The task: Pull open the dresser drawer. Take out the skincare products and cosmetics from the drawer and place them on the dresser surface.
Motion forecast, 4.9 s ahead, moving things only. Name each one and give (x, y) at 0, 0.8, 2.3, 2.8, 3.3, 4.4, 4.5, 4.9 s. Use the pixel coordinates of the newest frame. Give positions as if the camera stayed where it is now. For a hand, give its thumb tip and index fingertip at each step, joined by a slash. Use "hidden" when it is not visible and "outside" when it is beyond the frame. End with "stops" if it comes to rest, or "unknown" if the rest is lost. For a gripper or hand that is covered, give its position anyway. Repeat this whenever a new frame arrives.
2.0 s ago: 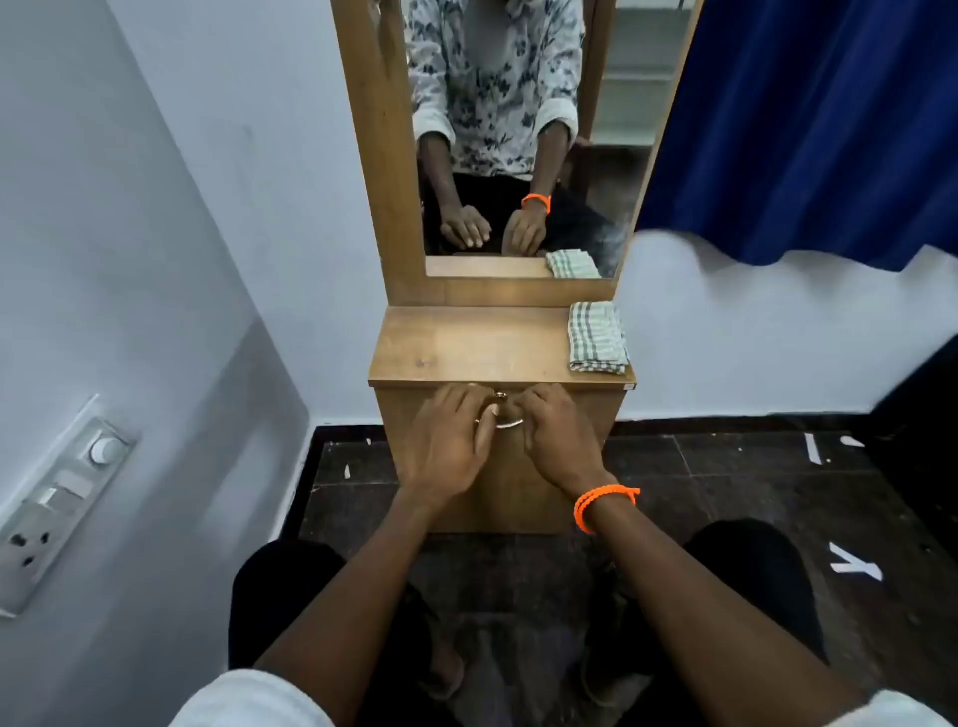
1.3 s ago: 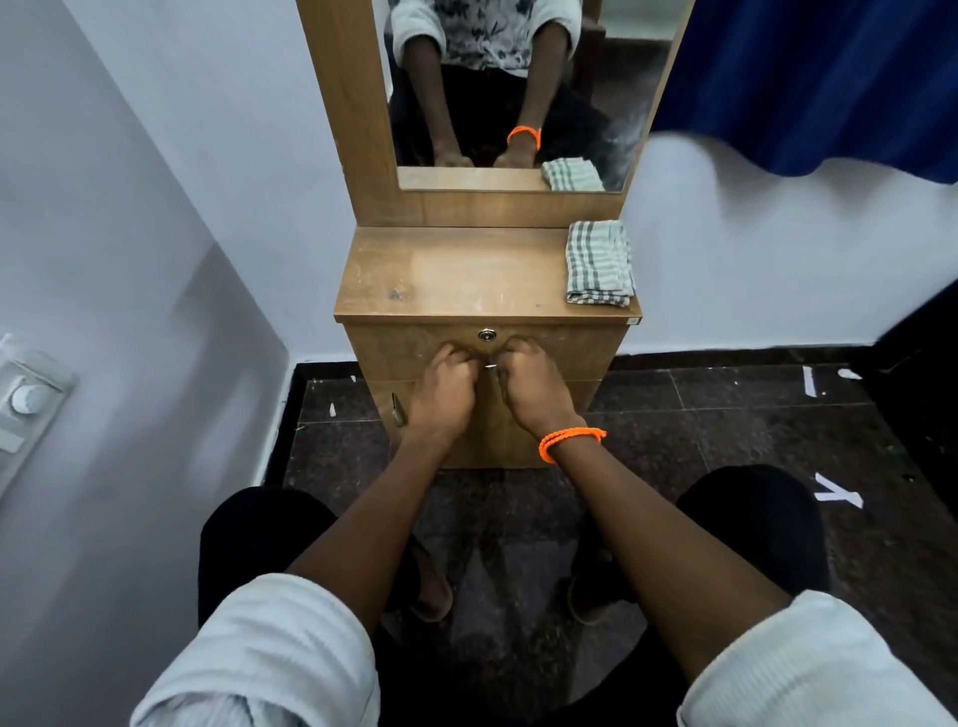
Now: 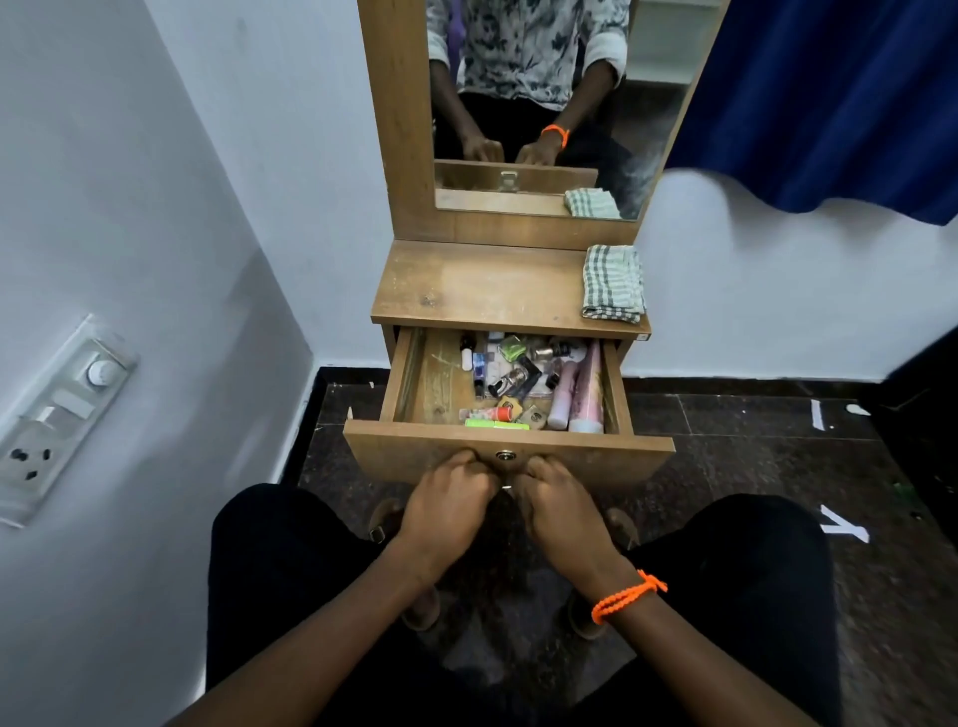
wooden drawer: (506, 412) (508, 443) (511, 436) stops
pink Vaseline tube: (588, 393) (588, 393) (603, 431) (591, 408) (571, 341) (560, 275) (561, 277) (562, 284)
left hand: (482, 519)/(488, 511) (481, 582)/(481, 583) (622, 384)/(602, 397) (566, 375)/(565, 380) (539, 312)/(540, 325) (563, 315)/(549, 283) (565, 315)/(551, 282) (547, 333)/(542, 307)
right hand: (513, 489)/(517, 497) (517, 573)/(517, 568) (609, 443)/(619, 440) (584, 443)/(609, 418) (557, 412)/(593, 363) (572, 308)/(575, 288) (575, 307)/(578, 287) (592, 317)/(602, 307)

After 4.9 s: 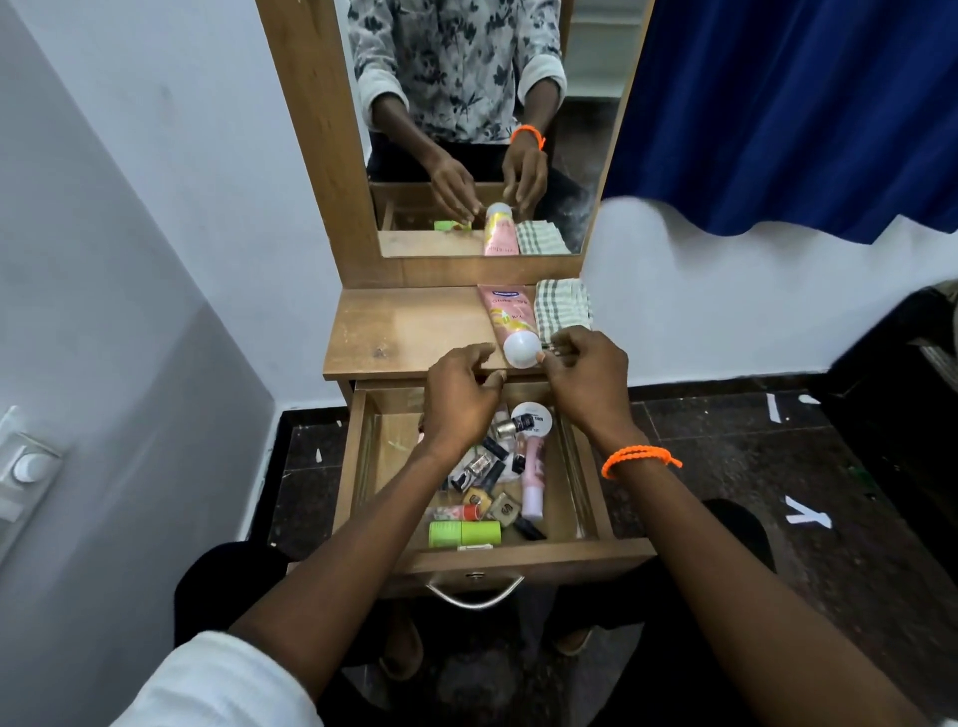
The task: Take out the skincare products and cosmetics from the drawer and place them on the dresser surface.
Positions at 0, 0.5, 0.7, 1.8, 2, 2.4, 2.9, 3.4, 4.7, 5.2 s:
clear plastic box: (471, 449) (471, 449) (471, 449) (471, 449) (471, 449) (474, 448) (470, 443) (473, 447) (467, 449) (457, 434)
left hand: (501, 377)/(493, 350) (499, 455)/(518, 456) (514, 436)/(524, 420) (446, 450)/(439, 458) (450, 451)/(438, 452) (466, 482)/(451, 445) (448, 472)/(446, 433) (460, 468)/(448, 450) (454, 478)/(457, 468) (431, 428)/(434, 431)
right hand: (543, 359)/(551, 347) (539, 463)/(534, 465) (537, 451)/(535, 453) (528, 452)/(521, 439) (531, 448)/(523, 436) (526, 457)/(521, 449) (514, 458)/(512, 446) (513, 440)/(510, 443) (499, 446)/(506, 446) (490, 434)/(495, 431)

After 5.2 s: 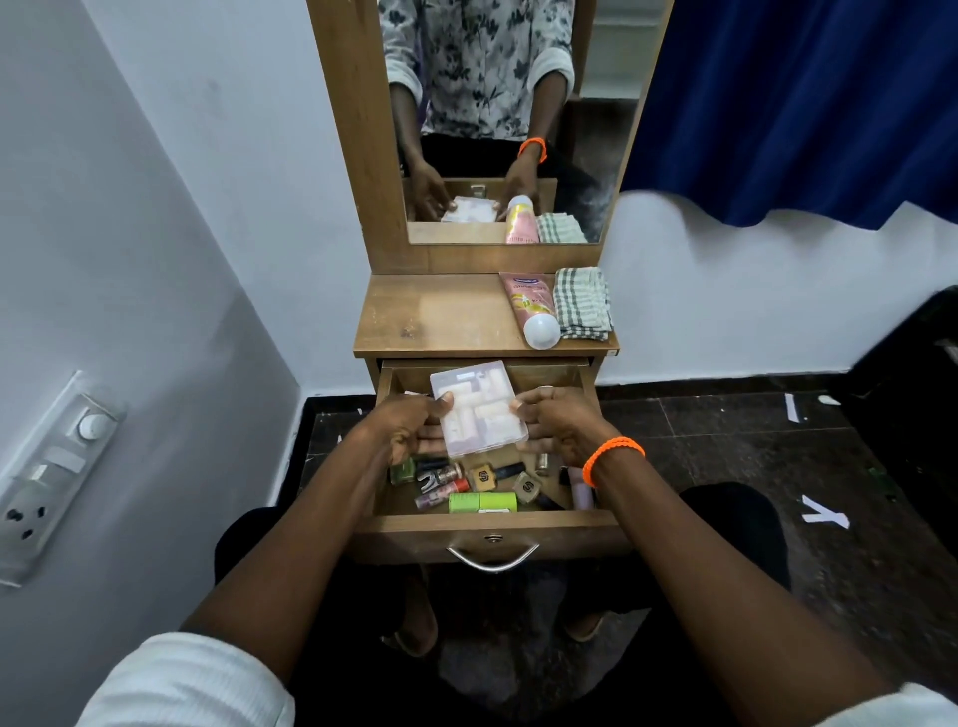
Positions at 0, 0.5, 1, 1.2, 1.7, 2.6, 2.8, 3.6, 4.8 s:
clear plastic box: (479, 408) (461, 346) (462, 324) (464, 308) (470, 288) stops
round white jar: (545, 393) (545, 393) (545, 393) (545, 393) (545, 393) (545, 393) (545, 393) (557, 400) (518, 406)
left hand: (453, 404)/(457, 408) (433, 346)/(428, 358) (442, 353)/(433, 348) (441, 332)/(438, 321) (453, 314)/(448, 302) (509, 419)/(523, 424) (539, 408)/(548, 406) (557, 407)/(535, 390) (511, 410)/(502, 406)
right hand: (510, 410)/(515, 409) (485, 346)/(498, 353) (502, 362)/(485, 360) (493, 330)/(481, 331) (493, 306)/(485, 304) (544, 417)/(538, 416) (542, 425)/(540, 427) (546, 428)/(546, 428) (523, 422)/(529, 410)

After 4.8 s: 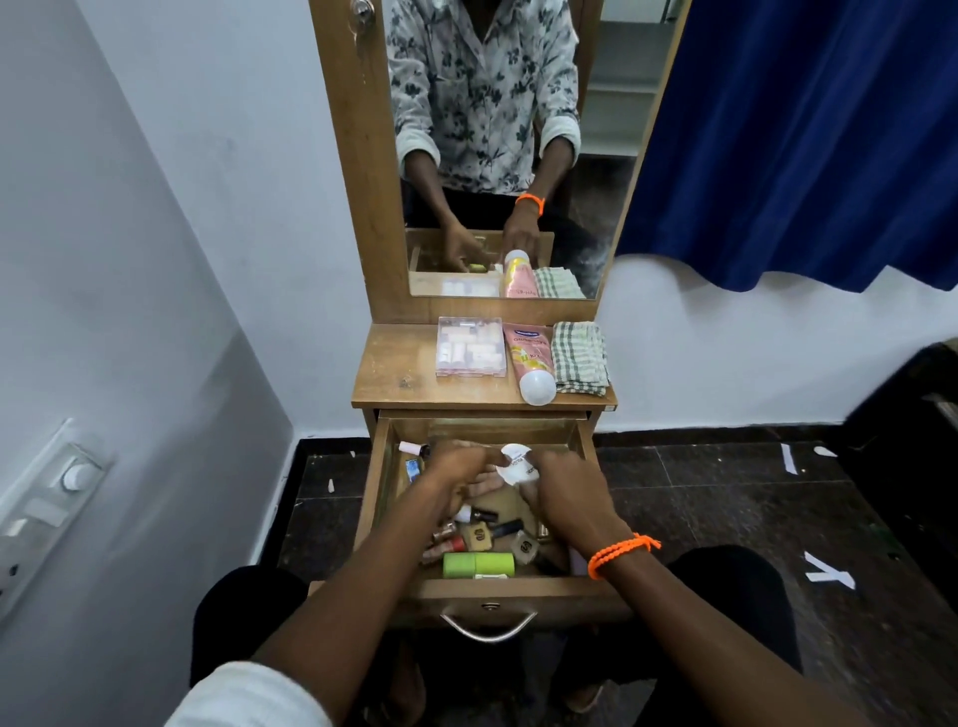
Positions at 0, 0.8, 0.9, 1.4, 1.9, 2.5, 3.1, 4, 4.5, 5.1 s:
round white jar: (516, 465) (461, 348) (460, 343) (463, 323) stops
lime green bottle: (479, 564) (479, 564) (479, 564) (479, 564) (479, 564) (479, 564) (484, 564) (491, 560) (473, 492) (468, 366)
pink bottle with pale cap: (578, 561) (578, 561) (578, 561) (578, 561) (578, 561) (578, 561) (577, 549) (540, 519) (522, 476) (499, 361)
left hand: (509, 466)/(500, 461) (454, 354)/(446, 352) (453, 347)/(445, 347) (454, 320)/(446, 320) (459, 354)/(459, 352) (513, 556)/(517, 544) (462, 571)/(473, 550) (482, 567)/(499, 533) (470, 503)/(473, 487) (477, 378)/(457, 375)
right hand: (522, 480)/(527, 466) (478, 371)/(469, 355) (478, 363)/(470, 349) (482, 332)/(477, 321) (484, 351)/(478, 334) (577, 553)/(565, 542) (567, 553)/(562, 541) (541, 521)/(532, 511) (515, 473)/(521, 450) (501, 346)/(506, 331)

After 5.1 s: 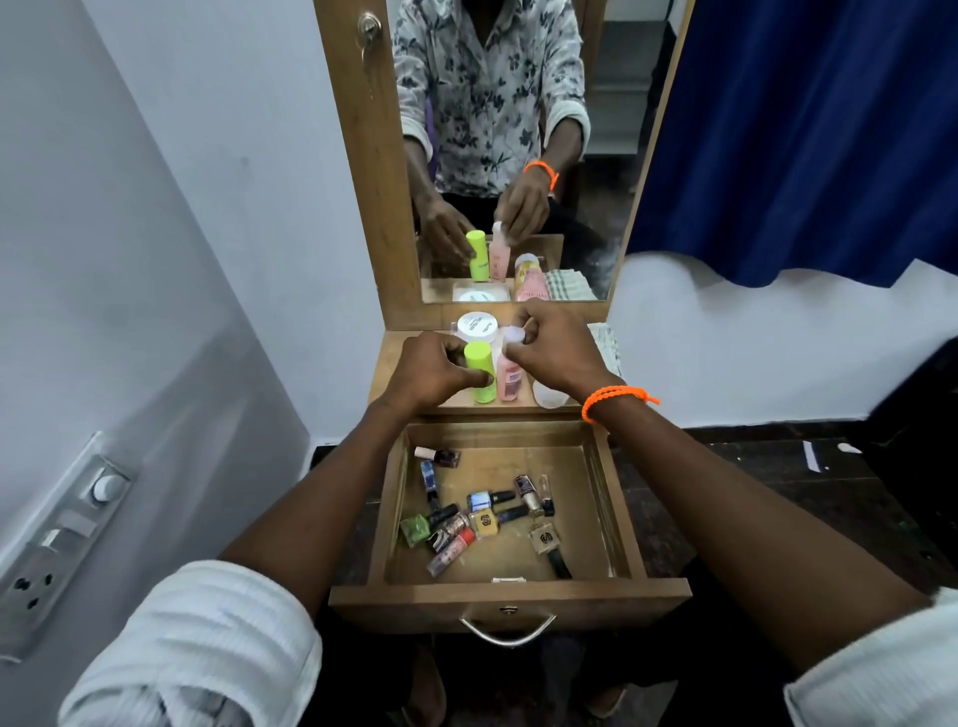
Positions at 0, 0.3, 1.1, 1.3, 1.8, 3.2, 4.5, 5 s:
square yellow nail polish: (486, 522) (486, 522) (486, 522) (486, 522) hidden (413, 408) (395, 324) (395, 325)
square beige nail polish: (545, 540) (545, 540) (545, 540) (545, 540) (540, 539) (442, 422) (415, 326) (418, 328)
left hand: (489, 382)/(469, 379) (495, 375)/(481, 366) (475, 383)/(463, 359) (486, 437)/(488, 438) (508, 525)/(511, 510) (414, 389)/(408, 382) (395, 308)/(388, 300) (384, 303)/(382, 304)
right hand: (513, 350)/(517, 334) (509, 344)/(520, 328) (512, 353)/(535, 351) (512, 427)/(528, 429) (557, 552)/(554, 515) (457, 410)/(439, 408) (417, 290)/(415, 292) (418, 300)/(412, 298)

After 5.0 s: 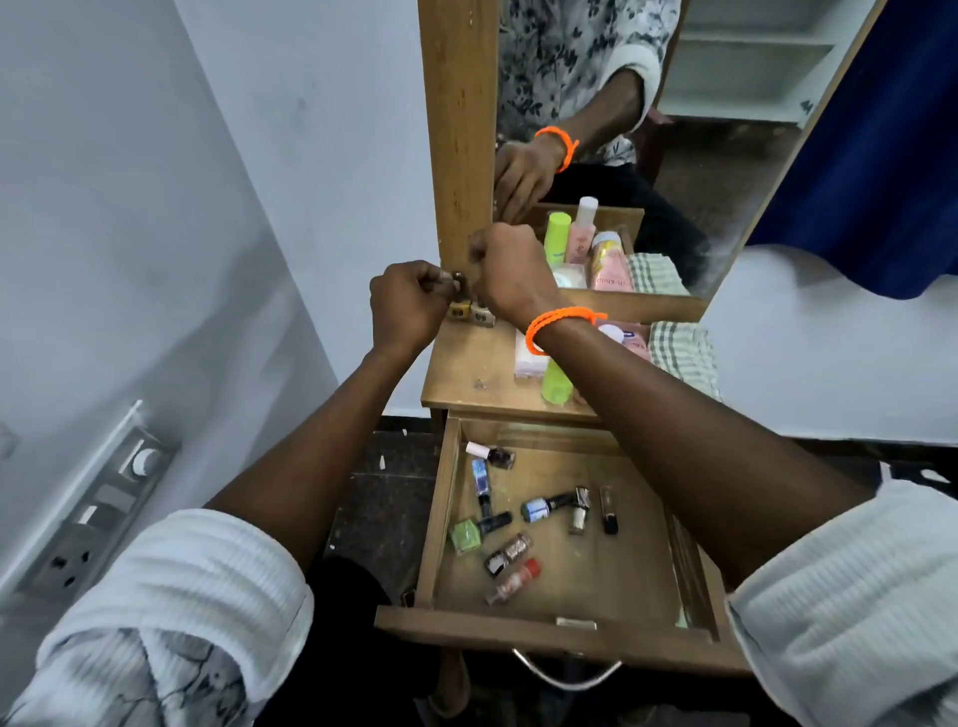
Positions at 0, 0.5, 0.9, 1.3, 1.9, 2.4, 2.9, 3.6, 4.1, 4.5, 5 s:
light blue nail polish: (540, 508) (540, 508) (556, 500) (548, 492) (520, 484) (471, 394) (451, 326) (455, 316) stops
silver glitter nail polish: (579, 511) (579, 511) (571, 505) (572, 495) (563, 490) (488, 382) (482, 324) stops
left hand: (451, 281)/(448, 282) (521, 476)/(530, 483) (560, 511)/(560, 500) (546, 509)/(545, 485) (523, 499)/(522, 481) (465, 388)/(461, 367) (454, 319)/(447, 312) (460, 307)/(450, 296) (455, 333)/(456, 330) (487, 489)/(495, 483) (504, 532)/(508, 519)
right hand: (492, 282)/(485, 279) (566, 473)/(549, 481) (574, 518)/(589, 516) (586, 515)/(596, 495) (569, 501)/(570, 480) (486, 389)/(481, 379) (491, 305)/(490, 305) (470, 296)/(486, 284) (473, 290)/(488, 292) (514, 441)/(511, 451) (549, 559)/(539, 557)

